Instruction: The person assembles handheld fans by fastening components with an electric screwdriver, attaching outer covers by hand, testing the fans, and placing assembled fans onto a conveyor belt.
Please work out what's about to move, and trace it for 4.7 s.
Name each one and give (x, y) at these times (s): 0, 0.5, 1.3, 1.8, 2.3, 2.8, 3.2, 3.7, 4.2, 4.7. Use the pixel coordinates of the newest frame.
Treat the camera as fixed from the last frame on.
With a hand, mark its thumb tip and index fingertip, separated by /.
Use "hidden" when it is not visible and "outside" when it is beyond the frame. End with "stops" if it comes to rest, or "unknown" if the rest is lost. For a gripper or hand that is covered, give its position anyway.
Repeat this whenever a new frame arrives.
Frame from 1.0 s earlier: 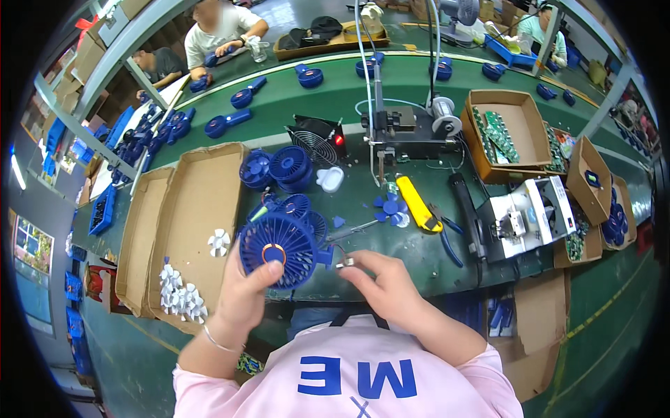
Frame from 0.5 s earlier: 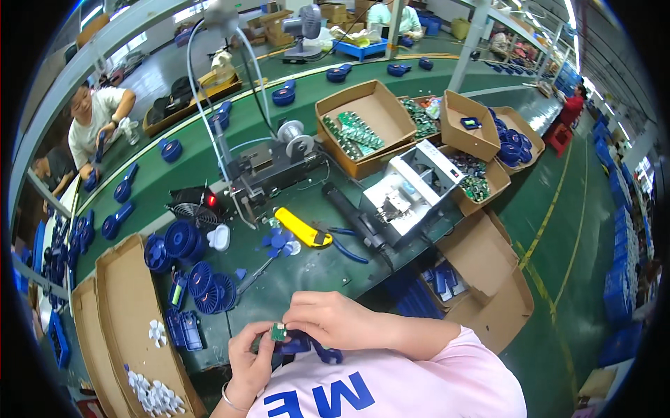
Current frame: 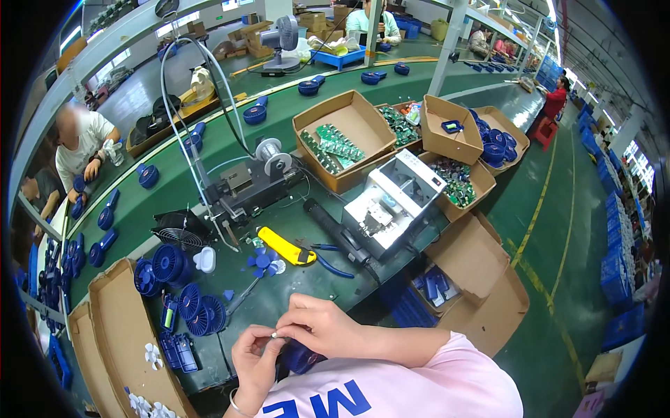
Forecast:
small green circuit board: (275, 334) (289, 334) (275, 333) (275, 346) (238, 347) (223, 364) (225, 356) (237, 300) (229, 303) (229, 303)
blue fan handle with green battery: (169, 315) (169, 315) (169, 315) (169, 315) (169, 315) (174, 316) (194, 324) (278, 317) (278, 300) (297, 333)
small green circuit board: hidden hidden hidden hidden hidden hidden (258, 256) (315, 288) (306, 317) (309, 313)
blue fan handle shell: hidden hidden (374, 342) (471, 114) hidden hidden hidden (449, 128) stops
left hand: (281, 339)/(276, 335) (290, 336)/(284, 336) (268, 330)/(268, 330) (269, 341)/(270, 341) (231, 340)/(235, 340) (215, 356)/(220, 357) (217, 345)/(223, 348) (244, 306)/(233, 300) (269, 319)/(265, 320) (284, 322)/(279, 316)
right hand: (284, 331)/(284, 328) (299, 342)/(304, 338) (346, 317)/(353, 319) (477, 105)/(475, 106) (218, 323)/(209, 321) (169, 293)/(177, 292) (196, 300)/(195, 297) (275, 301)/(273, 301) (287, 317)/(284, 317) (307, 339)/(302, 334)

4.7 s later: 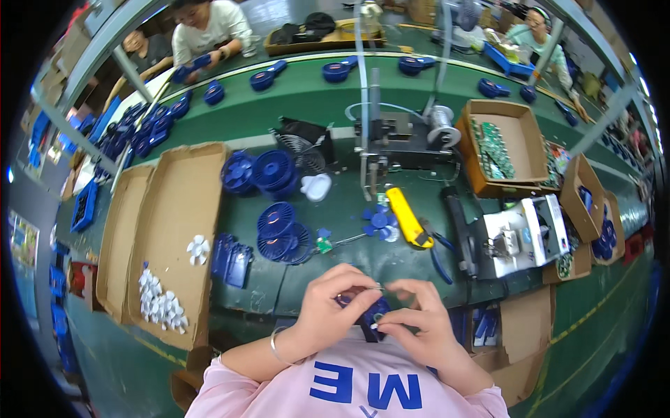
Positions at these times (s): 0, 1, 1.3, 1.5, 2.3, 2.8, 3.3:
blue round fan head: (364, 311) (364, 311) (364, 311) (364, 311) (364, 311) (364, 311) (551, 276)
small green circuit board: (325, 246) (322, 244) (335, 260) (351, 263) (370, 280) (387, 294) (594, 248)
blue fan handle with green battery: (381, 313) (449, 255) (378, 251) hidden hidden hidden (588, 277)
small green circuit board: (378, 287) (517, 156) stops
left hand: (375, 296)/(373, 287) (327, 248)/(316, 249) (337, 261)/(334, 255) (351, 270)/(350, 254) (365, 276)/(370, 271) (383, 295)/(389, 290) (349, 304)/(356, 308)
right hand: (386, 323)/(385, 316) (459, 223)/(455, 226) (372, 266)/(374, 261) (374, 267)/(375, 261) (385, 280)/(389, 276) (396, 298)/(403, 296) (604, 254)/(600, 262)

